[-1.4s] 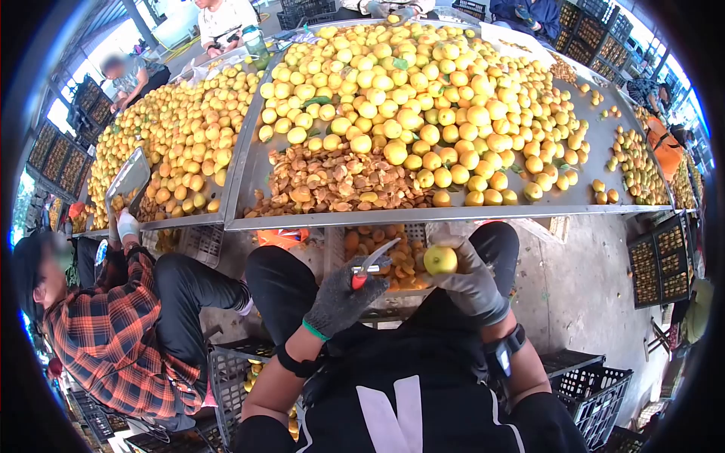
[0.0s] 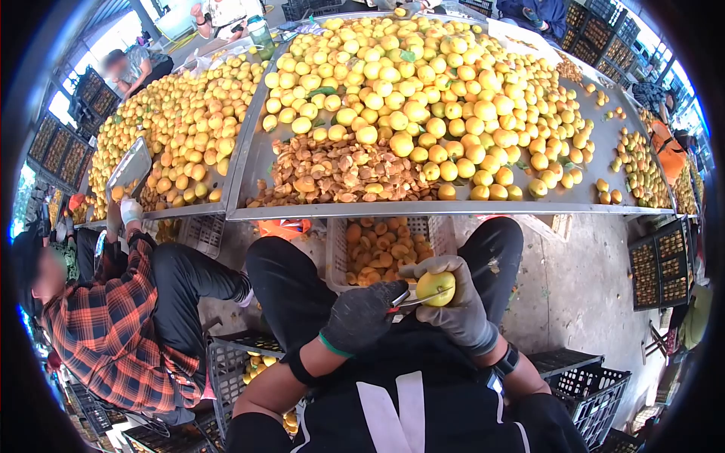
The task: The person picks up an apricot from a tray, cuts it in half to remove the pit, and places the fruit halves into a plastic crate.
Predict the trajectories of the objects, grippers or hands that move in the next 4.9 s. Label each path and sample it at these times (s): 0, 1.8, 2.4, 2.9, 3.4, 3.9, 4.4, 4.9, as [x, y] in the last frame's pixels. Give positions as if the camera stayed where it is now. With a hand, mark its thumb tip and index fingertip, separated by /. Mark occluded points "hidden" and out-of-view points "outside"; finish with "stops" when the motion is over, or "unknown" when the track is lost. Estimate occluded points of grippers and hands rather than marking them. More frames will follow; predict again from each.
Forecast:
curved knife with red handle: [401, 304] [402, 292] [413, 320] [401, 280] [361, 230] [401, 247] [374, 225] [374, 234]
yellow-green apricot: [435, 288] [416, 281] [414, 293] [426, 289] [429, 254] [407, 260] [428, 272] [397, 277]
left hand: [394, 309]/[403, 283] [410, 306]/[401, 258] [404, 303]/[431, 281] [426, 286]/[433, 260] [388, 232]/[400, 233] [424, 265]/[405, 234] [392, 234]/[386, 224] [386, 241]/[394, 239]
right hand: [413, 319]/[429, 273] [410, 285]/[408, 264] [414, 255]/[390, 265] [408, 269]/[418, 260] [420, 253]/[411, 242] [426, 253]/[406, 256] [434, 258]/[418, 252] [394, 278]/[383, 274]

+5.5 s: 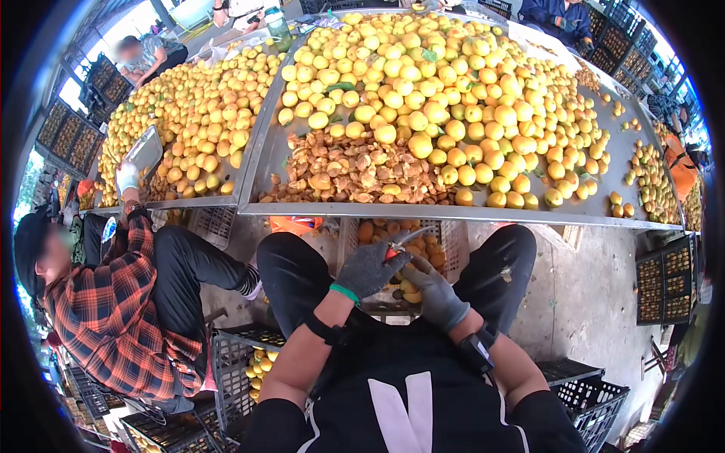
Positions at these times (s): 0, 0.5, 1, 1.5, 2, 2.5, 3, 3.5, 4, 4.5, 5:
curved knife with red handle: [397, 248] [370, 230] [351, 227] [356, 241] [326, 244] [320, 255] [317, 258] [329, 258] [336, 255] [327, 246] [240, 343]
yellow-green apricot: [411, 290] [407, 299] [403, 304] [402, 318] [406, 302] [407, 300] [405, 301] [406, 304] [403, 314] [409, 304] [432, 273]
left hand: [405, 258]/[396, 243] [391, 239]/[399, 227] [370, 222]/[382, 212] [372, 243]/[390, 248] [340, 226]/[361, 229] [338, 241]/[357, 243] [332, 240]/[350, 248] [352, 242]/[364, 252] [361, 240]/[369, 252] [340, 228]/[357, 242] [244, 334]/[259, 342]
right hand: [407, 273]/[403, 259] [405, 278]/[387, 285] [399, 285]/[386, 289] [408, 292]/[384, 304] [404, 299]/[396, 281] [400, 305]/[398, 281] [399, 303]/[398, 281] [400, 307]/[397, 290] [392, 322]/[397, 301] [408, 306]/[403, 293] [427, 253]/[419, 258]

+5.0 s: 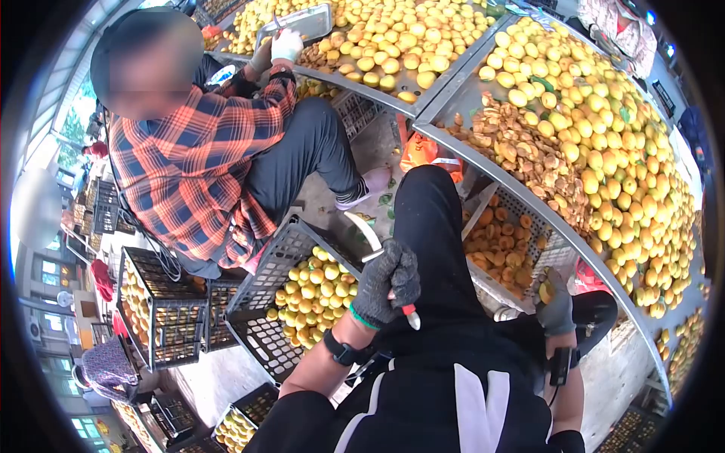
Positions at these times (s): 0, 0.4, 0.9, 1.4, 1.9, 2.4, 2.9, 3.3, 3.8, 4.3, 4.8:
curved knife with red handle: [377, 254] [377, 252] [402, 225] hidden hidden hidden hidden hidden hidden [469, 242] [538, 285]
orange-yellow apricot: hidden hidden hidden hidden hidden hidden hidden hidden hidden [612, 278] [553, 303]
left hand: [389, 247]/[400, 264] [386, 242]/[396, 262] [409, 221]/[418, 238] unknown
right hand: [553, 273]/[544, 273] [549, 271]/[543, 266] [536, 272]/[536, 271] [519, 265]/[519, 268] [520, 265]/[519, 270] [523, 262]/[522, 269] [580, 206]/[572, 194] [614, 218]/[614, 207] [629, 237]/[641, 227] [627, 274]/[618, 262] [563, 287]/[548, 277]

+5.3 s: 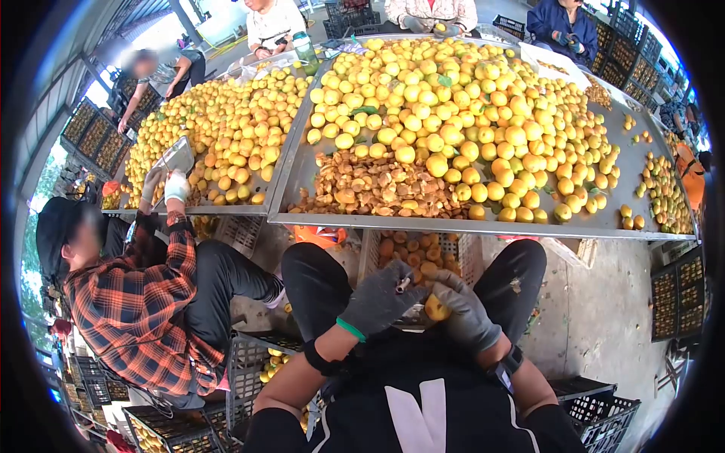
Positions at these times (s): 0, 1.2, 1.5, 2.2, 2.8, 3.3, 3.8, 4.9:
curved knife with red handle: [403, 284] [407, 280] [425, 286] [403, 276] [422, 302] [431, 305] [431, 285] [428, 304]
orange-yellow apricot: [437, 306] [426, 283] [432, 288] [435, 290] [438, 297] [441, 295] [448, 289] [443, 303]
left hand: [421, 288]/[411, 277] [418, 312]/[410, 293] [406, 302]/[401, 282] [410, 303]/[411, 293] [407, 309]/[412, 289] [406, 308]/[412, 293] [429, 327]/[424, 294] [412, 315]/[418, 294]
right hand: [437, 291]/[425, 281] [430, 289]/[421, 263] [420, 304]/[418, 272] [430, 306]/[426, 270] [428, 323]/[431, 284] [425, 314]/[435, 282] [439, 310]/[441, 276] [432, 318]/[437, 286]

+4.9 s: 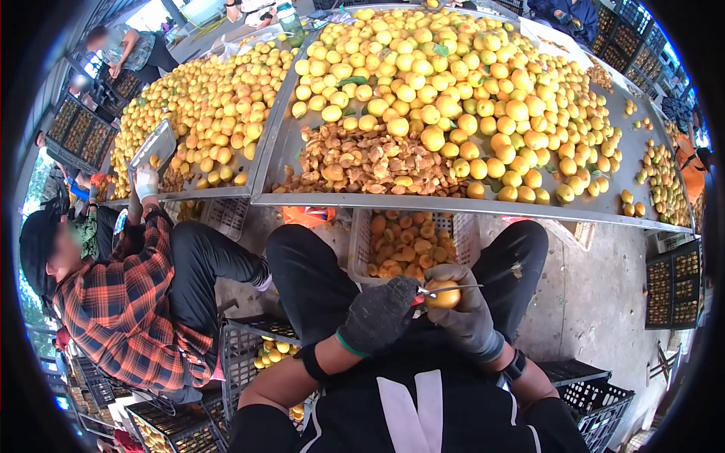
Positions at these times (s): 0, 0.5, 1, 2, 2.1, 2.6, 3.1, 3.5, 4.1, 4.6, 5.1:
curved knife with red handle: [425, 293] [424, 273] [410, 272] [418, 293] [419, 290] [416, 283] [412, 269] [412, 267] [408, 262] [402, 264] [380, 268]
orange-yellow apricot: [442, 294] [439, 278] [469, 263] [459, 283] [458, 281] [447, 278] [433, 258] [430, 251] [425, 245] [420, 247] [430, 245]
left hand: [407, 305]/[414, 283] [416, 289]/[413, 271] [409, 287]/[410, 271] [402, 304]/[410, 281] [404, 301]/[410, 278] [408, 291]/[409, 275] [412, 283]/[401, 265] [416, 283]/[400, 260] [404, 274]/[395, 253] [396, 279]/[392, 261] [384, 285]/[375, 271]
right hand: [429, 312]/[436, 276] [433, 288]/[436, 261] [480, 274]/[467, 240] [436, 309]/[461, 268] [436, 305]/[460, 265] [424, 301]/[445, 259] [431, 277]/[430, 236] [429, 270]/[425, 233] [433, 256]/[411, 235] [429, 250]/[425, 230] [459, 232]/[425, 233]

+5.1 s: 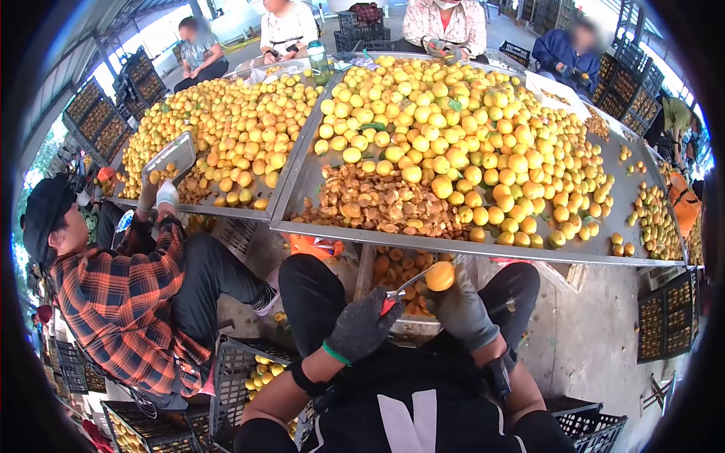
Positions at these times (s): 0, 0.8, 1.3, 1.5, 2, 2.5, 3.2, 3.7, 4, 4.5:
curved knife with red handle: [394, 294] [409, 311] [410, 309] [410, 303] [384, 286] [429, 301] [409, 273] [383, 246] [386, 257] [402, 260]
orange-yellow apricot: [439, 276] [437, 291] [435, 294] [434, 290] [449, 274] [431, 311] [436, 286] [460, 276] [461, 286] [418, 279]
left hand: [398, 310]/[390, 297] [405, 320]/[400, 305] [404, 319]/[402, 301] [404, 313]/[404, 296] [401, 302]/[392, 286] [439, 330]/[427, 280] [444, 290]/[437, 267] [395, 250]/[410, 262] [391, 258]/[406, 270] [409, 270]/[415, 276]
right hand: [465, 265]/[435, 267] [444, 299]/[437, 276] [439, 303]/[436, 279] [431, 302]/[439, 272] [451, 275]/[445, 266] [439, 301]/[422, 298] [456, 278]/[443, 271] [462, 267]/[448, 267] [473, 271]/[451, 281] [416, 300]/[419, 266]

